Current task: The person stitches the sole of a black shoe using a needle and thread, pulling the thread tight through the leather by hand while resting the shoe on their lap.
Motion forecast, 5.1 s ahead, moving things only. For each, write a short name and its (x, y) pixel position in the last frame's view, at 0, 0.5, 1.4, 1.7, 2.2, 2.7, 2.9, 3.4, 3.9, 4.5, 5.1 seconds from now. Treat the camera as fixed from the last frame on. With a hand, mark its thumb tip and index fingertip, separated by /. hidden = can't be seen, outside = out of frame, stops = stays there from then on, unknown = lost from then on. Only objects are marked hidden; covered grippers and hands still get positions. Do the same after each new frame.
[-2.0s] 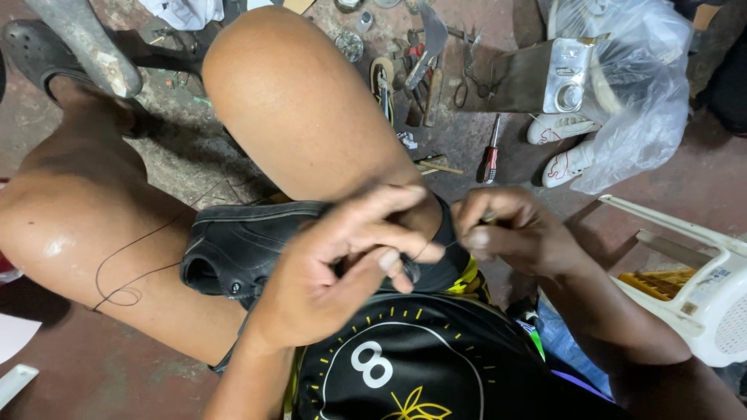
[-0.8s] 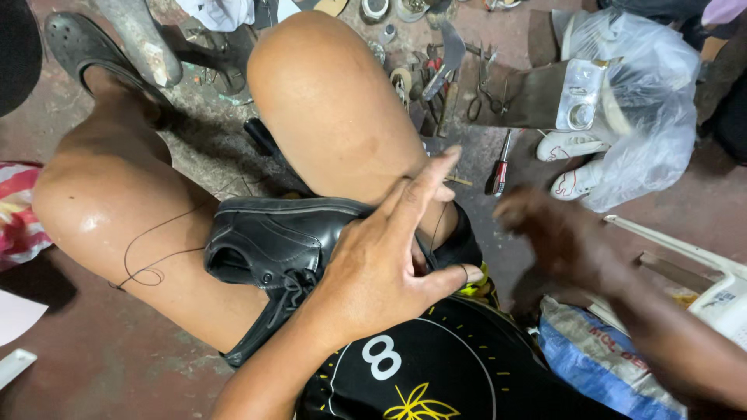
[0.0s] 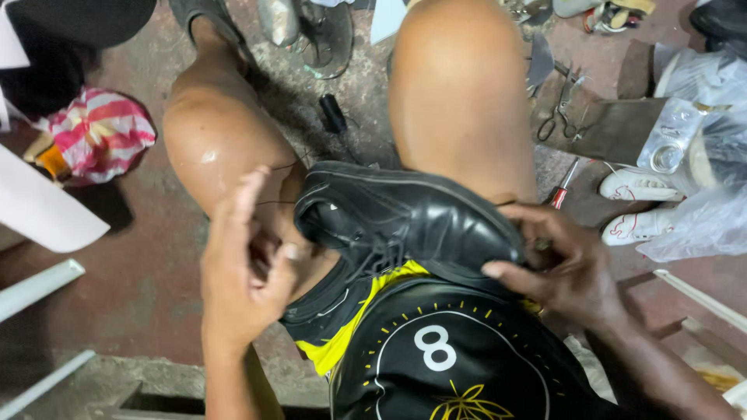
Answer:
black leather shoe: (406, 222) (419, 219) (388, 210) (384, 212) (399, 218) (376, 221) (374, 221) (385, 214) (377, 218) (411, 218) (394, 195)
brass-handled stitching awl: (540, 244) (555, 212) (534, 231) (522, 233) (536, 239) (521, 253) (548, 255) (511, 250) (488, 245) (558, 224) (520, 258)
black thread: (278, 175) (225, 189) (214, 182) (199, 198) (227, 187) (218, 184) (215, 183) (218, 177) (215, 183) (225, 165) (225, 165)
left hand: (282, 237)/(251, 176) (303, 271)/(300, 254) (234, 238)/(218, 280) (165, 217)/(152, 236) (330, 258)/(333, 236) (336, 240)/(335, 230) (333, 239)/(339, 226) (327, 256)/(341, 226) (337, 268)/(344, 248) (352, 247)/(327, 212) (498, 274)/(501, 196)
right hand: (494, 266)/(507, 209) (509, 238)/(510, 192) (472, 254)/(487, 207) (473, 257)/(490, 214) (483, 264)/(502, 214) (506, 304)/(513, 205) (517, 314)/(514, 196) (460, 278)/(469, 219) (450, 262)/(460, 221) (554, 229)/(539, 219) (531, 275)/(514, 248)

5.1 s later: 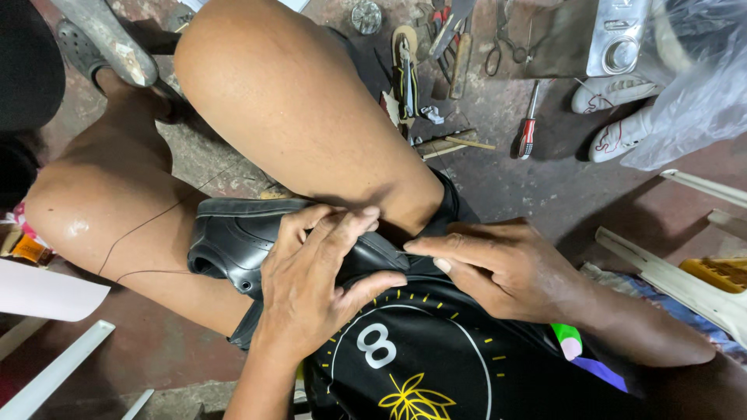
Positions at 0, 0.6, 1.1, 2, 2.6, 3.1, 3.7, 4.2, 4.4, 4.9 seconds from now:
black leather shoe: (263, 239) (263, 236) (259, 243) (256, 245) (236, 257) (294, 257) (296, 250) (292, 251) (283, 250) (292, 253)
brass-handled stitching awl: (423, 255) (417, 264) (417, 255) (412, 253) (392, 264) (448, 241) stops
black thread: (117, 243) (117, 243) (117, 243) (117, 243) (117, 243) (143, 271) (128, 299) (136, 279) (118, 281) (139, 274)
left hand: (403, 281)/(368, 207) (401, 282)/(363, 222) (398, 277)/(367, 215) (388, 282)/(365, 232) (364, 305)/(330, 253) (193, 315)/(150, 304) (147, 367)/(140, 361) (263, 342)/(249, 336) (214, 365)/(229, 361) (298, 318)/(298, 294)
right hand: (446, 266)/(416, 245) (446, 272)/(409, 252) (456, 292)/(421, 261) (437, 253)/(405, 247) (408, 264)/(407, 255) (345, 338)/(255, 326) (345, 311)/(315, 317) (332, 312)/(316, 313) (325, 327)/(316, 323) (293, 364)/(290, 349)

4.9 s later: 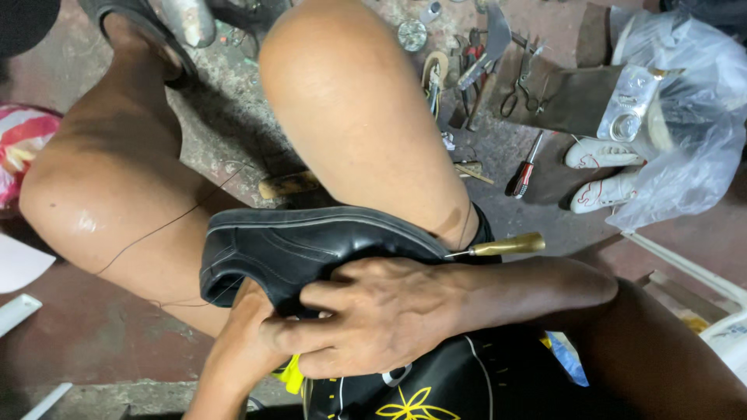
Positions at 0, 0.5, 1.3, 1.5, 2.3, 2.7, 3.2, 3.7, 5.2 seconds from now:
brass-handled stitching awl: (504, 246) (483, 264) (440, 269) (435, 269) (479, 248) (534, 220) (539, 254) (548, 239) outside
black thread: (134, 243) (134, 233) (126, 238) (125, 237) (135, 218) (140, 222) (144, 214) (161, 217) (131, 223)
left hand: (309, 317)/(313, 292) (315, 303)/(323, 275) (318, 303)/(327, 260) (316, 300)/(326, 258) (310, 296)/(316, 263) (305, 292)/(304, 253) (353, 321)/(344, 299) (467, 286)/(468, 268) (474, 327)/(468, 188)
right hand: (320, 368)/(318, 352) (486, 286)/(470, 250) (463, 292)/(454, 262) (458, 288)/(447, 264) (460, 269)/(502, 238) (493, 251)/(558, 220) (497, 286)/(567, 255) (501, 274)/(570, 242) (731, 62)/(738, 69)

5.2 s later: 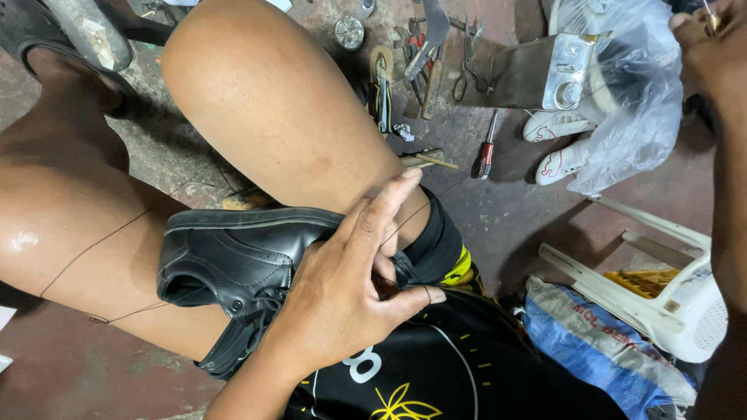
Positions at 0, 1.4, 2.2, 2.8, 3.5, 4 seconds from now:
black leather shoe: (274, 254) (314, 251) (291, 256) (295, 262) (293, 263) (305, 261)
brass-handled stitching awl: (711, 21) (454, 247) (439, 250) (429, 249) (434, 256) (446, 256)
black thread: (88, 249) (105, 262) (96, 253) (87, 278) (96, 259) (112, 256)
left hand: (436, 304)/(409, 167) (212, 355)/(211, 356) (160, 347)/(139, 368) (80, 375)/(76, 359) (243, 327)/(231, 302) (242, 311)/(232, 312)
right hand: (671, 11)/(678, 18) (410, 280)/(415, 225) (393, 284)/(393, 233) (393, 285)/(390, 235) (395, 295)/(391, 239) (409, 299)/(401, 234)

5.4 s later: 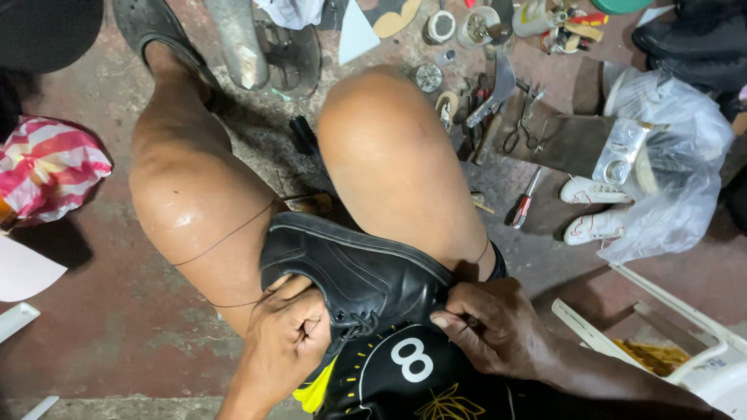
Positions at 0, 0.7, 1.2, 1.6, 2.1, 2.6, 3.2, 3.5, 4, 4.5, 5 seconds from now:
black leather shoe: (356, 278) (369, 268) (377, 251) (364, 252) (354, 254) (345, 258) (347, 258) (343, 258) (379, 285) (380, 271) (377, 271)
brass-handled stitching awl: hidden (526, 288) (522, 307) (493, 313) (482, 305) (471, 301) (472, 301) (460, 300) (526, 317) (538, 304) (538, 304)
black thread: (216, 245) (232, 217) (232, 217) (232, 217) (232, 217) (232, 217) (232, 217) (232, 217) (234, 236) (224, 246) (213, 257)
left hand: (322, 314)/(304, 323) (474, 327)/(463, 266) (470, 329)/(466, 272) (467, 327)/(463, 268) (470, 321)/(460, 264) (466, 318)/(455, 264) (462, 321)/(460, 261) (462, 317)/(463, 255) (249, 298)/(207, 251) (199, 332)/(179, 320) (306, 345)/(288, 341)
right hand: (436, 320)/(457, 320) (522, 263)/(503, 284) (525, 312)/(507, 290) (507, 325)/(483, 299) (514, 343)/(485, 297) (506, 321)/(470, 289) (498, 317)/(480, 294) (481, 307)/(470, 290) (503, 330)/(489, 285) (391, 335)/(333, 314) (408, 344)/(382, 334)

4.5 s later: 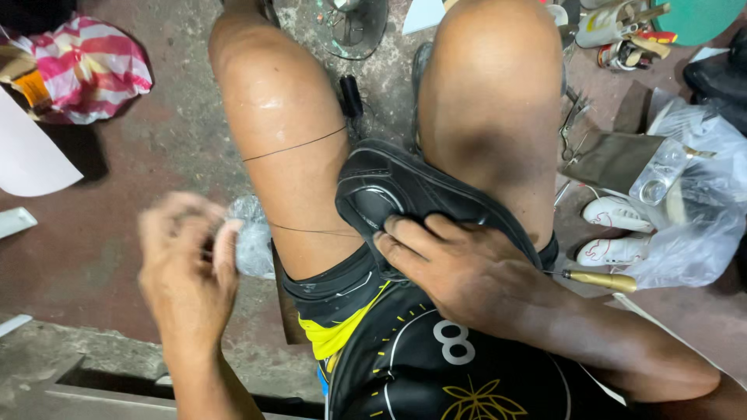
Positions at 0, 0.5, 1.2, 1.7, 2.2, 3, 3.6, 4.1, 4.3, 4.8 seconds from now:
black leather shoe: (438, 208) (431, 211) (425, 220) (442, 230) (469, 267) (394, 247) (395, 246) (387, 241) (404, 237) (396, 240)
brass-handled stitching awl: (599, 280) (599, 280) (599, 280) hidden hidden (560, 264) (573, 259) (560, 247) (556, 257) (554, 256)
black thread: (280, 149) (270, 153) (260, 158) (280, 153) (315, 180) (251, 158) (251, 153) (253, 147) (285, 139) (273, 142)
left hand: (235, 227)/(220, 206) (340, 267)/(325, 257) (395, 276)/(400, 257) (428, 261)/(448, 242) (451, 276)/(472, 252) (381, 282)/(391, 260) (382, 279)/(393, 254) (364, 293)/(373, 277) (371, 298)/(396, 267) (386, 294)/(391, 260)
right hand: (431, 277)/(380, 239) (444, 292)/(423, 273) (433, 326)/(421, 310) (496, 267)/(480, 238) unknown

